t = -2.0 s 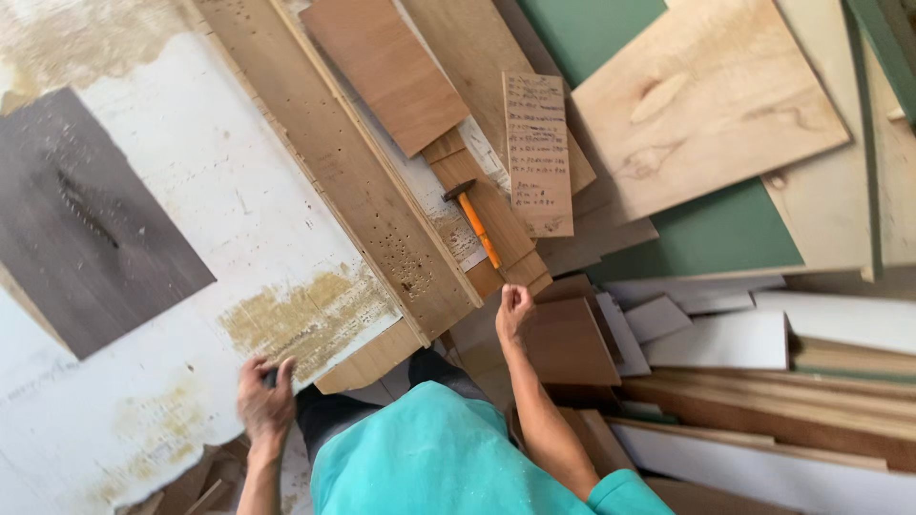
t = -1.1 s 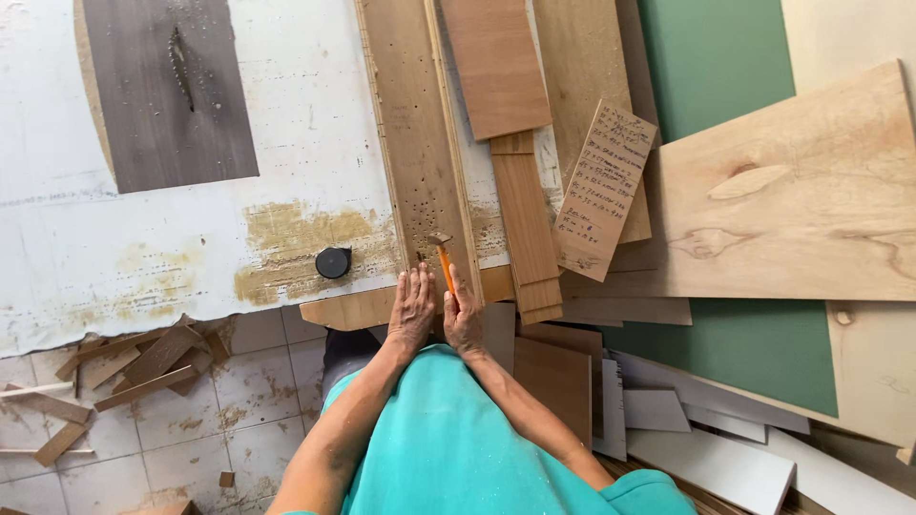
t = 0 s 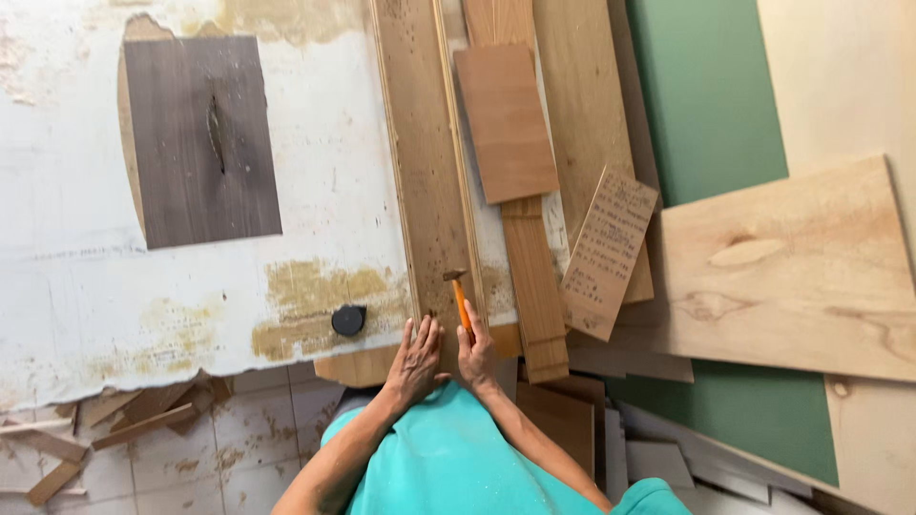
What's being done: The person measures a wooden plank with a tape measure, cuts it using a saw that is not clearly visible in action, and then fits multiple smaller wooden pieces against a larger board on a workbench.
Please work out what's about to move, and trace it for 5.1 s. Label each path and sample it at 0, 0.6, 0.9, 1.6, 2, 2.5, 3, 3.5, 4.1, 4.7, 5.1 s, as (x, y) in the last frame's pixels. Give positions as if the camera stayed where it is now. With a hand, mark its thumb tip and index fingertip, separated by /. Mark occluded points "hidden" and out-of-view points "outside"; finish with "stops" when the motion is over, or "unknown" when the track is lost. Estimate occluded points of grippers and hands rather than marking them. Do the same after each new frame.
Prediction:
orange-handled hammer: (459, 298) (435, 73) outside (417, 8) (435, 187) (443, 222) stops
black tape measure: (348, 320) (348, 320) (348, 320) (348, 320) (348, 320) (360, 322) (439, 294) (443, 287) (442, 289) (442, 292) (426, 334)
small reddish-brown plywood board: (505, 123) (505, 123) (505, 123) (505, 123) (505, 123) (505, 123) (505, 123) (508, 118) (594, 136) stops
shorter wood-grain plank: (514, 26) (514, 26) (514, 26) (514, 26) (514, 26) (514, 26) (514, 26) (514, 26) (514, 26) (522, 56) (292, 177)
left hand: (448, 379)/(440, 331) (430, 276)/(423, 200) (437, 278)/(417, 174) (424, 259)/(418, 190) (402, 261)/(397, 219) (374, 335)/(354, 296) (450, 306)/(437, 272) (455, 296)/(437, 267) (455, 298)/(435, 268) (457, 299)/(438, 268) (439, 340)/(424, 304)
right hand: (463, 325)/(464, 299) (437, 98)/(442, 70) (423, 7)/outside (423, 32)/(423, 9) (439, 217)/(441, 197) (510, 341)/(509, 329) (520, 259)/(531, 249) (554, 161)/(551, 170) (619, 183)/(661, 184) (502, 212)/(533, 187) (479, 344)/(479, 322)

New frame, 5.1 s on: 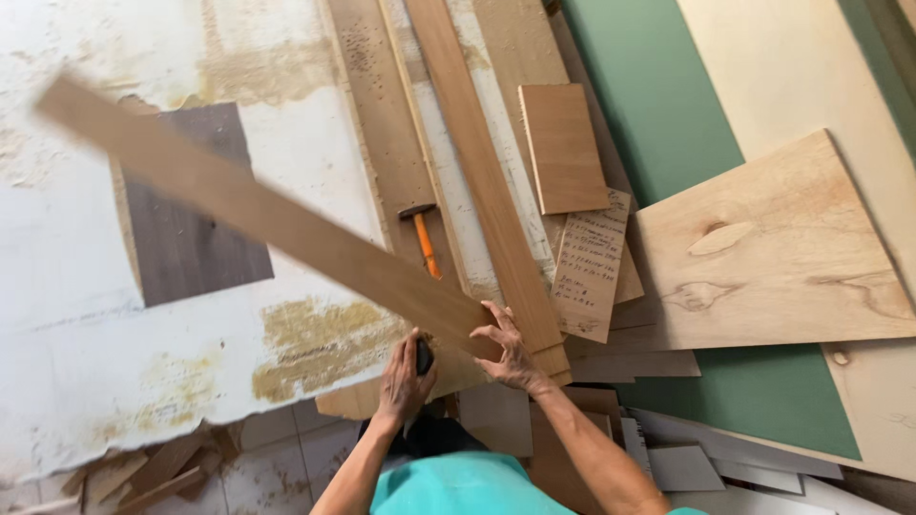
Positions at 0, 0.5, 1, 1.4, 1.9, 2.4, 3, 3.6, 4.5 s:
black tape measure: (421, 356) (368, 445) (408, 392) (509, 354) (446, 355) (475, 343) (447, 349) (367, 402) (459, 344)
shorter wood-grain plank: (272, 217) (228, 384) stops
left hand: (434, 361)/(415, 327) (358, 428)/(375, 422) (309, 376)/(301, 381) (96, 420)/(102, 429) (208, 390)/(202, 400) (211, 389)/(200, 406) (195, 397)/(194, 413) (351, 399)/(344, 387) (235, 390)/(244, 396)
right hand: (474, 359)/(471, 336) (395, 407)/(394, 385) (402, 411)/(392, 378) (524, 349)/(512, 332) (449, 361)/(440, 349) (478, 348)/(466, 333) (453, 352)/(443, 344) (366, 412)/(355, 390) (464, 344)/(458, 336)

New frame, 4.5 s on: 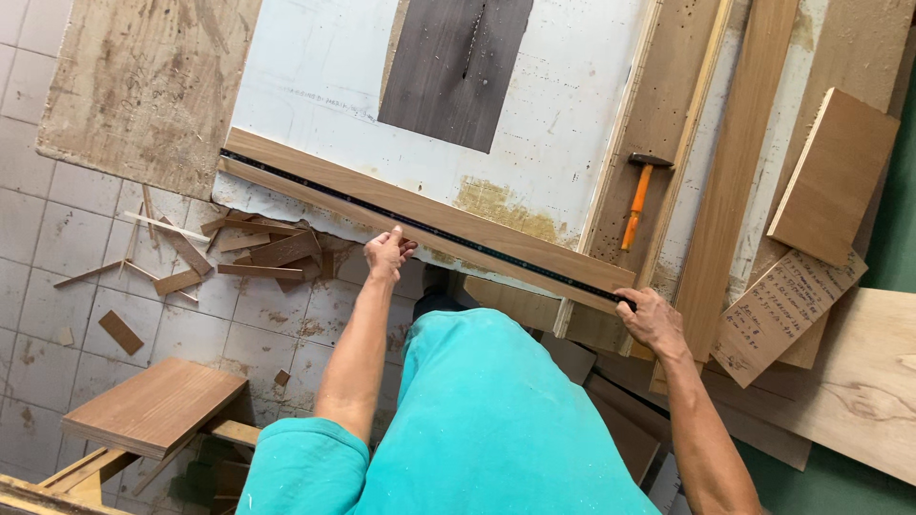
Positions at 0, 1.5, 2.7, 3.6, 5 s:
black tape measure: (627, 303) (632, 303) (644, 296) (745, 375) (790, 334)
shorter wood-grain plank: (426, 220) (426, 220) (418, 219) (413, 213) (841, 232)
left hand: (400, 227)/(403, 236) (455, 248)/(449, 251) (518, 269)/(498, 275) (516, 264)/(493, 281) (655, 351)/(654, 331)
right hand: (620, 306)/(614, 295) (627, 304)/(620, 292) (637, 297)/(634, 281) (737, 377)/(736, 360) (765, 341)/(791, 338)

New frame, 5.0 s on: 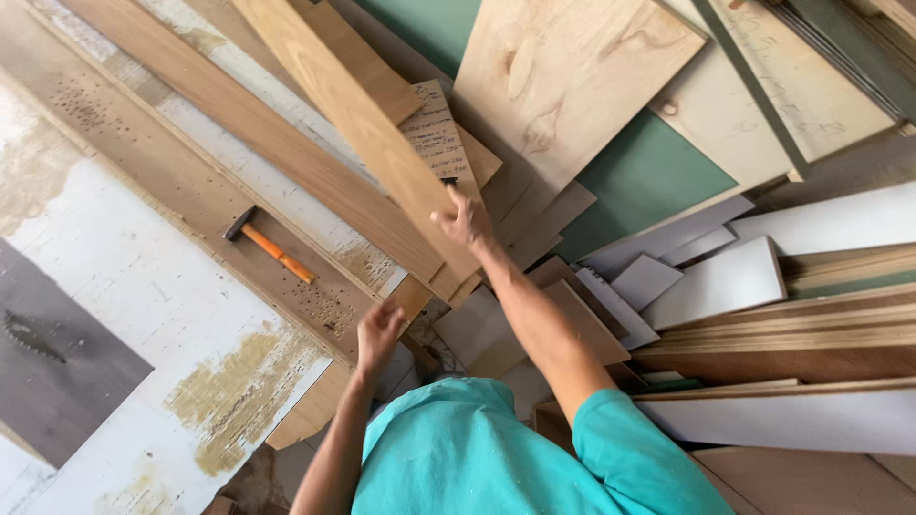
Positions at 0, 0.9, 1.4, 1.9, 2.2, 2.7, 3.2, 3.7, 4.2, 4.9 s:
shorter wood-grain plank: (358, 122) (285, 140) stops
long flexible wood-grain plank: (250, 117) (250, 117) (228, 156) (256, 228) (190, 266) outside outside outside outside (83, 494)
right hand: (431, 218)/(446, 190) (383, 260)/(401, 214) (361, 303)/(378, 256) (408, 434)/(422, 370) (389, 500)/(404, 439) (367, 498)/(362, 466) (387, 495)/(362, 458) (318, 405)/(269, 397) (269, 407)/(253, 373) (243, 393)/(232, 353)

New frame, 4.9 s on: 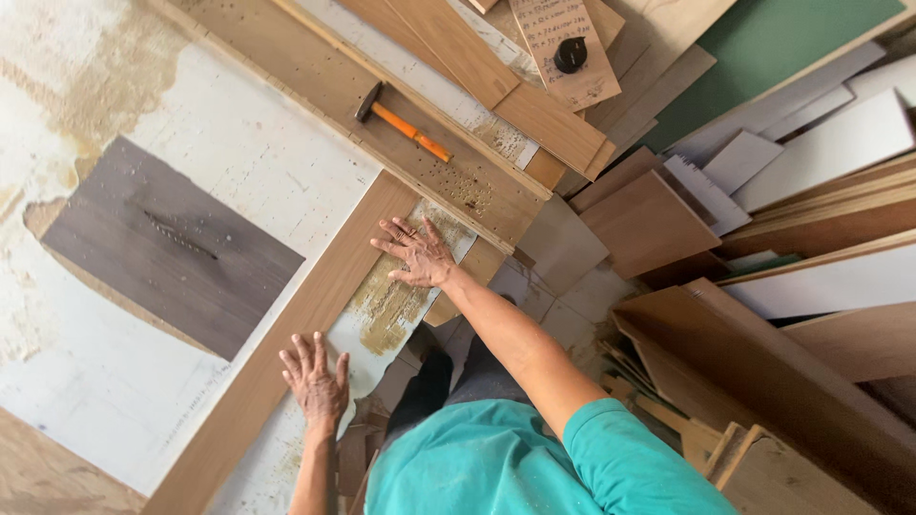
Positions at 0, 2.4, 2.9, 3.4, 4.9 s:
small reddish-brown plywood board: (482, 4) (482, 4) (482, 4) (482, 4) outside
right hand: (388, 274)/(373, 235) (516, 175)/(519, 174) (537, 168)/(543, 161) (563, 312)/(558, 311) (502, 29)/(516, 12)

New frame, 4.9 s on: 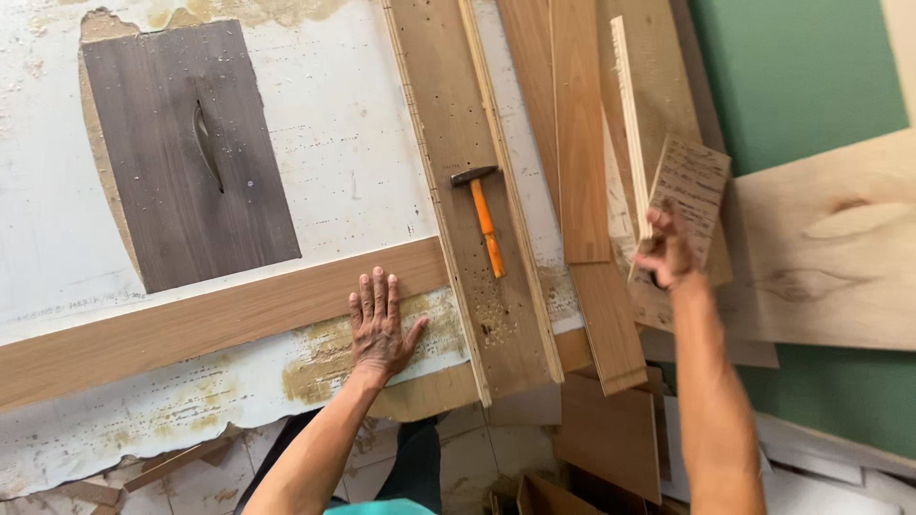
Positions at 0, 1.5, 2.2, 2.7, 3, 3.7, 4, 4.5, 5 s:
small reddish-brown plywood board: (633, 132) (405, 390) (429, 395) (433, 373) (418, 402) (360, 366) (373, 350) stops
long flexible wood-grain plank: (200, 323) (136, 336) (150, 319) (165, 317) (148, 321) (144, 322) (141, 321) (157, 317) (173, 322)
left hand: (428, 320)/(393, 277) (375, 334)/(391, 289) (377, 325)/(391, 280) (377, 316)/(388, 269) (380, 310)/(390, 268) (374, 304)/(390, 268) (378, 296)/(390, 268) (380, 293)/(394, 267) (392, 266)/(392, 248)
right hand: (649, 205)/(669, 195) (369, 501)/(447, 441) (431, 463)/(445, 478) (435, 434)/(445, 453) (444, 465)/(468, 466) (373, 388)/(410, 356) (352, 408)/(392, 338) stops

